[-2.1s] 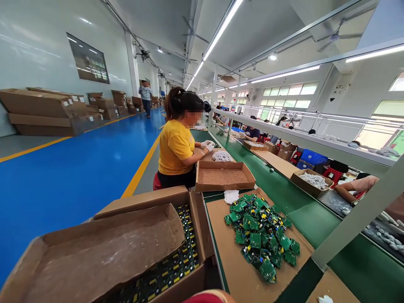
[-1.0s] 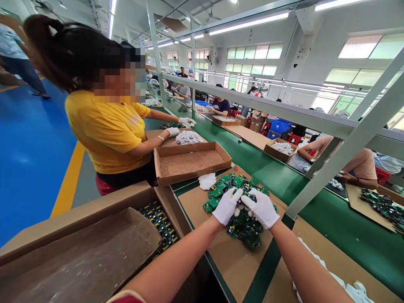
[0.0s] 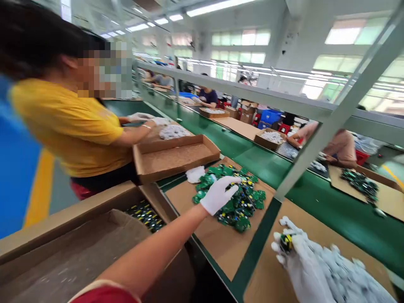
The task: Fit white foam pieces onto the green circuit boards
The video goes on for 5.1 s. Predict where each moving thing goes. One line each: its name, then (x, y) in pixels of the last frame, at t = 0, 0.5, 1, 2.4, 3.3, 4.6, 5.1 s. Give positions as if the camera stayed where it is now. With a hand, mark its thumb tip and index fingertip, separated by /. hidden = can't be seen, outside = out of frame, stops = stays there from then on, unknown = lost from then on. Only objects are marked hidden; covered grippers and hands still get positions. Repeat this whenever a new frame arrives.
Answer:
green circuit board with yellow component: (286, 243) (321, 300) outside outside outside outside outside
left hand: (237, 186)/(241, 181) outside/(317, 271) outside outside outside outside outside
right hand: (294, 240)/(287, 236) outside/(321, 285) outside outside outside outside outside

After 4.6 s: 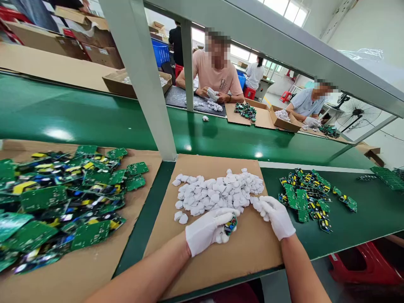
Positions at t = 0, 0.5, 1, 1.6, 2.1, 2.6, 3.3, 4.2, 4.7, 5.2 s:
green circuit board with yellow component: (230, 225) (229, 242) (233, 243) hidden hidden (244, 240) (235, 218) (211, 191) (215, 192) (219, 192)
small white foam piece: hidden hidden hidden hidden (241, 221) (275, 230) (273, 213) (231, 190) (229, 192) (231, 196)
left hand: (233, 213)/(238, 216) (248, 222)/(251, 213) (253, 227)/(253, 227) (252, 220)/(261, 211) (252, 206)/(261, 198) (261, 228)/(261, 217) (240, 206)/(236, 203) (213, 189)/(218, 180) (213, 187)/(219, 182) (218, 193)/(224, 186)
right hand: (260, 202)/(257, 202) (248, 219)/(246, 214) (247, 214)/(247, 214) (266, 209)/(265, 199) (238, 228)/(242, 219) (275, 226)/(273, 219) (279, 205)/(266, 211) (240, 189)/(230, 188) (235, 192)/(228, 194) (236, 194)/(232, 190)

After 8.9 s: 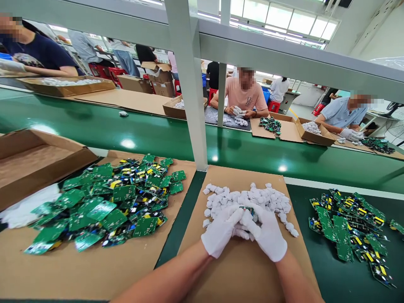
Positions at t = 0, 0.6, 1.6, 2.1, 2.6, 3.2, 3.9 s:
green circuit board with yellow component: (249, 212) (248, 209) (239, 195) (226, 175) (215, 159) stops
small white foam piece: (247, 217) (247, 215) (241, 200) (226, 176) (215, 158) stops
left hand: (247, 208)/(250, 219) (247, 207)/(254, 217) (245, 194)/(245, 187) (236, 153)/(234, 150) (162, 202)/(173, 193) (180, 187)/(180, 186) (189, 210)/(198, 199)

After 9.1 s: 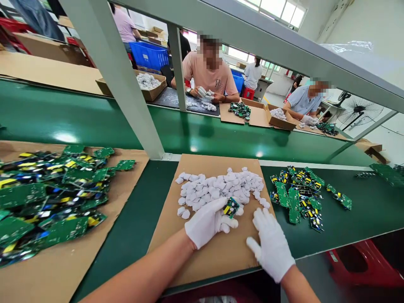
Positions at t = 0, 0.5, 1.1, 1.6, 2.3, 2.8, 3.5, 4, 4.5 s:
green circuit board with yellow component: (231, 207) (235, 205) (223, 193) (224, 192) (226, 193) (225, 196) (226, 196) stops
small white foam piece: (258, 209) (261, 207) (236, 194) (231, 199) (229, 199) (229, 202) hidden hidden hidden
left hand: (230, 199)/(238, 205) (234, 205)/(239, 203) (222, 189)/(227, 187) (227, 194)/(228, 195) (229, 195)/(234, 191) (232, 197)/(232, 201) (230, 197)/(237, 196) (230, 197)/(234, 205) (232, 197)/(238, 203)
right hand: (251, 244)/(252, 217) (263, 206)/(262, 198) (247, 199)/(244, 189) (236, 203)/(234, 198) (233, 200)/(229, 196) (229, 203)/(233, 182) (229, 204)/(220, 198) (228, 201)/(227, 187) (231, 200)/(227, 185)

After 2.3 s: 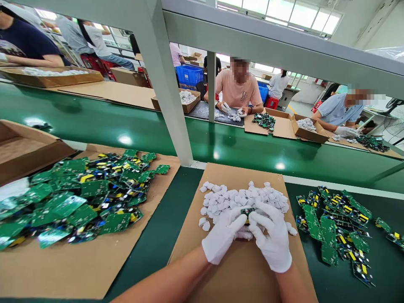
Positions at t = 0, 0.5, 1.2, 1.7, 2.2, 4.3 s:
green circuit board with yellow component: (248, 212) (247, 215) (249, 216) (254, 220) (252, 218) (214, 154)
small white foam piece: (251, 219) (251, 223) hidden hidden hidden (215, 152)
left hand: (251, 216)/(257, 211) (255, 218)/(254, 222) (253, 218)/(259, 217) (253, 219)/(256, 228) (255, 218)/(261, 226) (178, 170)/(183, 166)
right hand: (254, 220)/(251, 215) (250, 223)/(256, 199) (250, 224)/(241, 216) (249, 221)/(248, 203) (254, 221)/(249, 202) unknown

